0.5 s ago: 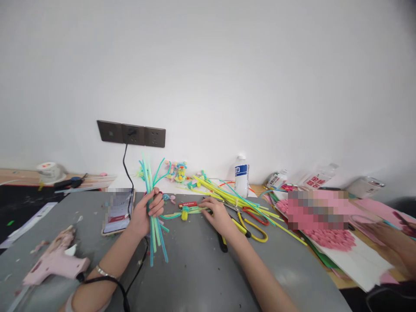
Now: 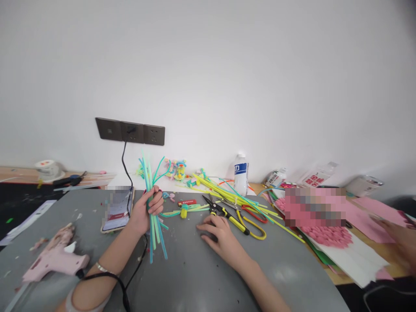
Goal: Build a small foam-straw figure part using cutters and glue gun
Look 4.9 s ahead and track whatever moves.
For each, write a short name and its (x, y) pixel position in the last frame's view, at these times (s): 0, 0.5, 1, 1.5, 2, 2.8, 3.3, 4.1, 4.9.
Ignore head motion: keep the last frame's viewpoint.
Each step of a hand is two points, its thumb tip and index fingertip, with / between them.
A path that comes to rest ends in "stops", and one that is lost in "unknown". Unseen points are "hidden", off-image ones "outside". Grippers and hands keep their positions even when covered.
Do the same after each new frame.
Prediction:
right hand: (205, 234)/(198, 229) (197, 236)/(196, 238) (199, 226)/(197, 231) (215, 198)/(216, 201) (208, 196)/(204, 198) (178, 244)/(174, 241) (176, 241)/(175, 242) (178, 241)/(176, 241) (180, 241)/(175, 238)

